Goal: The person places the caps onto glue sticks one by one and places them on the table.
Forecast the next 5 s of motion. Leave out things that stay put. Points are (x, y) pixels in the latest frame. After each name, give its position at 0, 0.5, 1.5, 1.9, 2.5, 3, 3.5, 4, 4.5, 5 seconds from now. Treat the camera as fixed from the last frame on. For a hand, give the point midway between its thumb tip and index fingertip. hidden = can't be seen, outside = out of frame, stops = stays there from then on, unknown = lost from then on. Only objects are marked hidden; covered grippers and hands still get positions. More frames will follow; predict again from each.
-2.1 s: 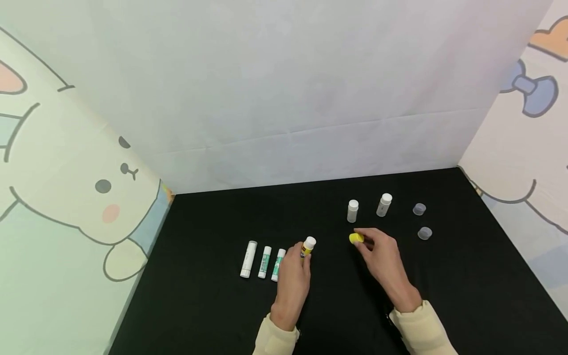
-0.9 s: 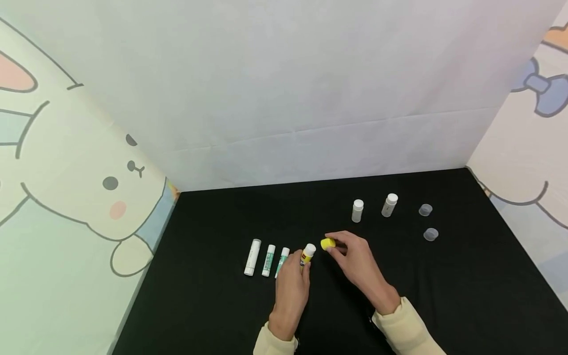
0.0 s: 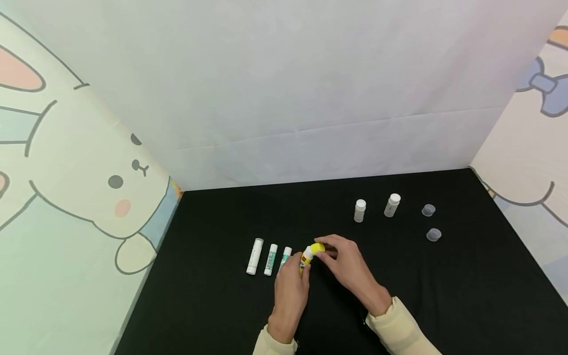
yellow glue stick: (305, 259) (307, 262) (309, 267) (309, 267) (303, 262) (290, 264) (279, 268) (269, 273) (261, 281) (253, 287)
yellow cap: (318, 248) (316, 251) (316, 259) (317, 258) (312, 255) (298, 255) (287, 257) (276, 261) (267, 268) (258, 274)
left hand: (308, 264) (310, 263) (314, 274) (316, 272) (309, 266) (295, 265) (284, 269) (273, 275) (263, 285) (257, 293)
right hand: (317, 251) (315, 253) (315, 263) (316, 263) (310, 257) (295, 257) (285, 259) (274, 264) (262, 271) (253, 278)

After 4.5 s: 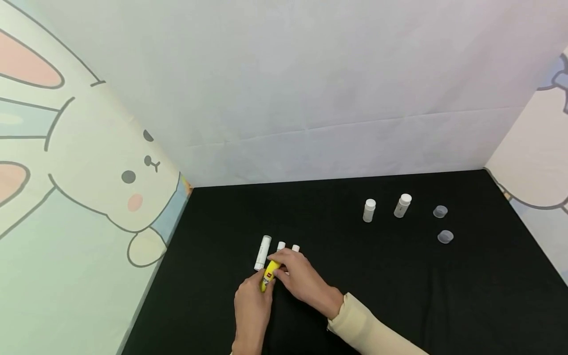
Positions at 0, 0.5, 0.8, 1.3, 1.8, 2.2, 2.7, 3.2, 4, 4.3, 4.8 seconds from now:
yellow glue stick: (268, 278) (260, 285) (257, 288) (254, 289) (249, 291) (249, 294) stops
yellow cap: (274, 265) (266, 271) (262, 275) (258, 278) (252, 281) stops
left hand: (270, 282) (264, 290) (260, 295) (255, 299) (250, 303) (249, 304) (248, 304) (247, 293) (263, 277) (268, 274) (286, 268)
right hand: (269, 269) (260, 275) (256, 279) (253, 285) (248, 288) (250, 290) (250, 288) (255, 287) (279, 268) (288, 262) (312, 256)

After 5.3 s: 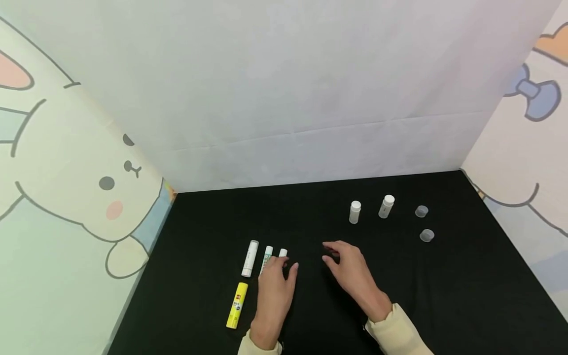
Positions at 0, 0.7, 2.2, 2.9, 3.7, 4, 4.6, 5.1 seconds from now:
left hand: (293, 267) (311, 260) (338, 251) (343, 241) (348, 228) (349, 225) (351, 218) (355, 215)
right hand: (324, 255) (347, 250) (389, 244) (411, 238) (428, 234) stops

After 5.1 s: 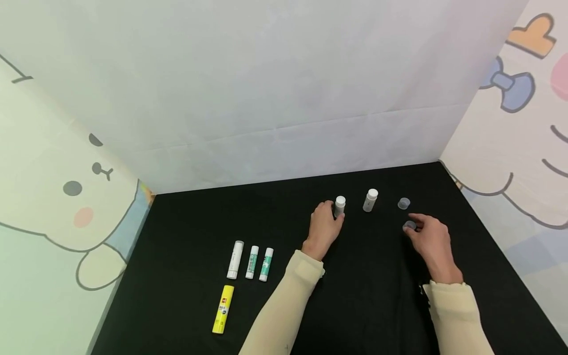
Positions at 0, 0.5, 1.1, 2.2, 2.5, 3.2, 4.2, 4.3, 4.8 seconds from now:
white glue stick: (339, 207) (339, 207) (337, 207) (330, 221) (328, 225) (322, 232) (314, 244) (314, 244) (310, 247)
clear plastic cap: (409, 227) (410, 226) (409, 227) (393, 224) (386, 226) (370, 226) (346, 231) (344, 231) (335, 233)
left hand: (340, 210) (344, 210) (342, 210) (333, 224) (332, 228) (326, 235) (319, 247) (318, 247) (315, 251)
right hand: (413, 224) (412, 227) (415, 227) (398, 223) (391, 224) (376, 225) (351, 230) (349, 230) (339, 233)

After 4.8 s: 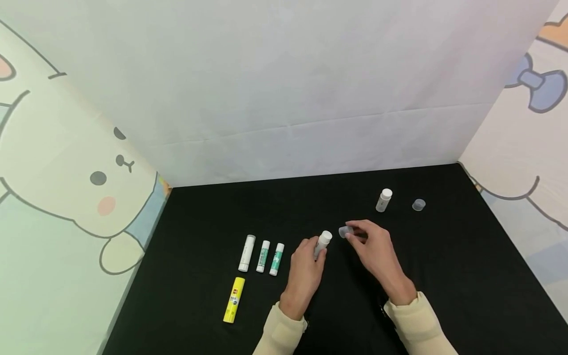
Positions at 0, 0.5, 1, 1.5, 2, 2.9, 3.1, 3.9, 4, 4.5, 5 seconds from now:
white glue stick: (320, 245) (317, 247) (316, 249) (313, 253) (313, 256) (313, 258) (313, 258) (306, 260) (304, 260) (294, 266) (284, 271)
clear plastic cap: (345, 232) (334, 234) (328, 238) (324, 241) (324, 243) (323, 247) (322, 248) (316, 250) (314, 250) (303, 254) (292, 257)
left hand: (325, 249) (323, 250) (320, 253) (318, 256) (317, 259) (318, 264) (318, 266) (312, 264) (309, 263) (299, 267) (288, 272)
right hand: (350, 232) (338, 234) (331, 239) (326, 242) (324, 246) (323, 250) (322, 252) (316, 253) (313, 253) (302, 256) (289, 260)

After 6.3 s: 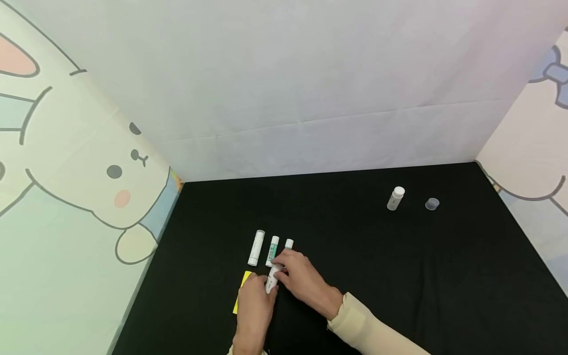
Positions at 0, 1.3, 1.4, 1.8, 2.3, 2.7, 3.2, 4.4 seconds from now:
white glue stick: (271, 282) (265, 287) (265, 287) (266, 287) (263, 292) stops
clear plastic cap: (276, 270) (266, 278) (266, 278) (266, 279) (269, 274) stops
left hand: (272, 291) (267, 299) (266, 299) (267, 299) (269, 286) (282, 272) (299, 263) (335, 249)
right hand: (271, 273) (265, 281) (266, 283) (267, 284) (272, 274) (286, 264) (311, 251) (366, 232)

